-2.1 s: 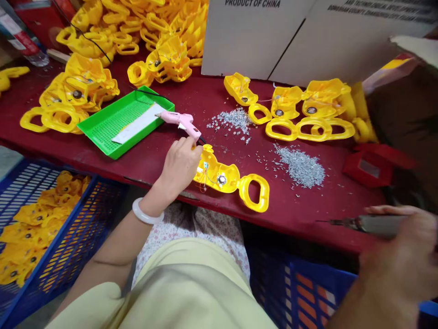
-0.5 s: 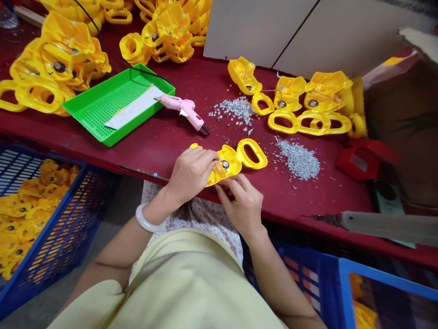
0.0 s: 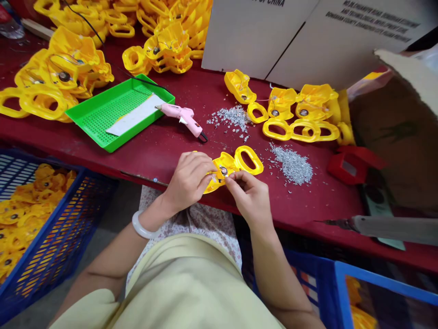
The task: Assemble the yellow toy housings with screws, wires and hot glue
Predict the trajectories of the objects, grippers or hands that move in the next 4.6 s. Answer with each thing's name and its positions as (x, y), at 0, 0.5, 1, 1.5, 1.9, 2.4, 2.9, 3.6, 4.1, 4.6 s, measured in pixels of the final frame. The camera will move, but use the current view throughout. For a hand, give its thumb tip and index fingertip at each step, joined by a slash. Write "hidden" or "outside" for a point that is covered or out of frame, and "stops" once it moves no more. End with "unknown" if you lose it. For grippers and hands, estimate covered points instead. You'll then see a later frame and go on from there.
left hand: (211, 174)/(216, 174) (217, 182)/(218, 180) (208, 180)/(210, 182) (201, 172)/(203, 174) (214, 165)/(216, 163) (223, 165)/(226, 168) (221, 166)/(228, 169) (215, 180)/(222, 182) (221, 173)/(226, 169) (208, 175)/(216, 174)
right hand: (227, 179)/(228, 183) (225, 180)/(226, 184) (229, 179)/(230, 183) (246, 173)/(245, 176) (241, 175)/(241, 180) (246, 174)/(246, 180) (247, 173)/(247, 178) (243, 169)/(242, 173) (245, 169)/(242, 173) (245, 166)/(244, 170)

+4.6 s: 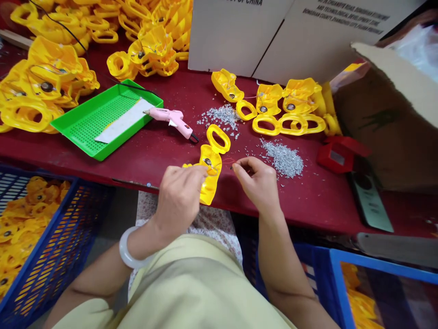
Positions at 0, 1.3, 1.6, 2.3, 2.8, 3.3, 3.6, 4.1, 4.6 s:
yellow toy housing half: (209, 164) (212, 173) (210, 173) (215, 174) stops
left hand: (199, 177)/(207, 176) (189, 176)/(194, 176) (188, 175)/(195, 174) (187, 171)/(197, 168) (187, 172)/(197, 168) (188, 173)/(197, 169) (188, 175)/(197, 170) (191, 179)/(199, 173) (202, 166)/(195, 169)
right hand: (236, 165)/(235, 169) (225, 165)/(228, 167) (224, 166)/(223, 161) (242, 175)/(231, 171) (241, 175)/(231, 172) (238, 177)/(230, 172) (228, 187)/(222, 180) (223, 190)/(218, 186) (226, 191)/(220, 184)

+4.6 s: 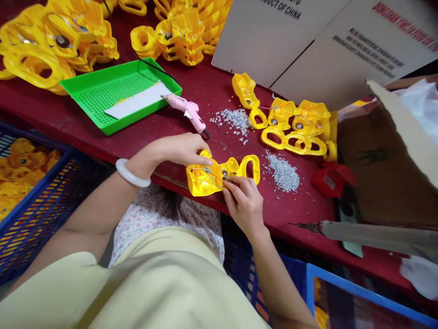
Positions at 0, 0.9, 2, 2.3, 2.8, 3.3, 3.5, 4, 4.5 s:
yellow toy housing half: (223, 174) (172, 166) (99, 155) stops
pink hot glue gun: (188, 108) (188, 108) (198, 115) (202, 117) (188, 134) (182, 127) stops
left hand: (211, 161)/(203, 163) (209, 192)/(208, 190) (147, 141)/(151, 143) (141, 134)/(146, 139) (137, 131)/(141, 141) stops
right hand: (228, 191)/(224, 183) (207, 166)/(193, 164) unknown

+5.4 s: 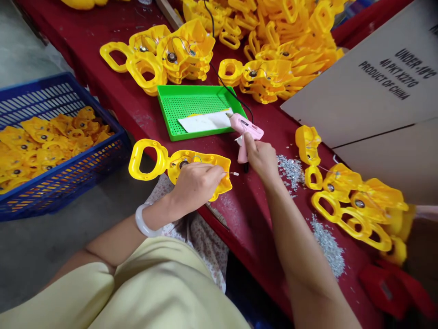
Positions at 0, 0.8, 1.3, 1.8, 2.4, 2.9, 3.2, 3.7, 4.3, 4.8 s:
left hand: (223, 173)/(217, 180) (224, 176)/(221, 180) (227, 175)/(223, 181) (222, 173)/(218, 181) (221, 174)/(218, 182) (220, 180)/(224, 178) (224, 182)/(225, 181) (220, 180)/(224, 175) (215, 167)/(214, 171) (214, 172)/(216, 170)
right hand: (244, 134)/(245, 153) (241, 176)/(236, 184) (237, 179)/(235, 180) (233, 178)/(232, 181) (232, 178)/(232, 182) (232, 176)/(231, 174) (231, 177)/(224, 170) (229, 175)/(221, 170) stops

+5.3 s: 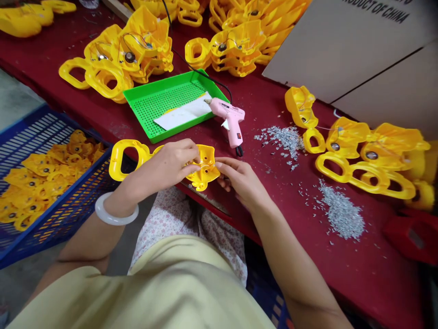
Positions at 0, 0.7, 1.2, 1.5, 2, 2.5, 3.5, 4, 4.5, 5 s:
yellow toy housing half: (164, 160) (163, 162) (161, 162) (161, 162) (167, 168) (171, 174) (87, 40) stops
yellow toy housing half: (305, 116) (305, 116) (305, 116) (305, 116) (305, 116) (305, 116) (305, 116) (312, 111) (354, 89) (274, 213)
left hand: (198, 163)/(200, 163) (192, 157)/(194, 160) (205, 169)/(206, 166) (206, 175)/(210, 169) (176, 183)/(173, 152) (173, 188)/(173, 164) (96, 29)/(82, 29) unknown
right hand: (214, 164)/(208, 162) (213, 165)/(208, 163) (214, 164)/(207, 162) (213, 165)/(204, 164) (234, 178)/(229, 172) (236, 190)/(232, 180) (231, 182)/(225, 180) (308, 126)/(312, 127) (337, 134)/(329, 140) (288, 243)/(287, 238)

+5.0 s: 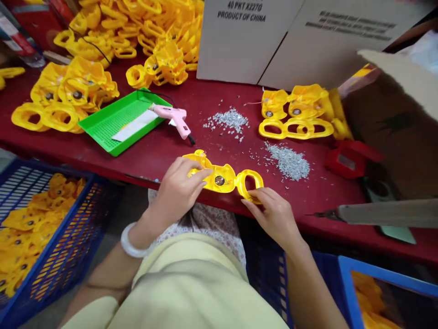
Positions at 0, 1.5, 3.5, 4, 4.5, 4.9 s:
grey electric screwdriver: (390, 214) (390, 214) (390, 214) (388, 223) (347, 226) (335, 224)
left hand: (204, 180)/(214, 173) (211, 180)/(210, 184) (216, 149)/(220, 146) (226, 144)/(230, 148) (232, 204)/(231, 204) (228, 203)/(225, 204)
right hand: (243, 199)/(245, 197) (223, 179)/(222, 179) unknown

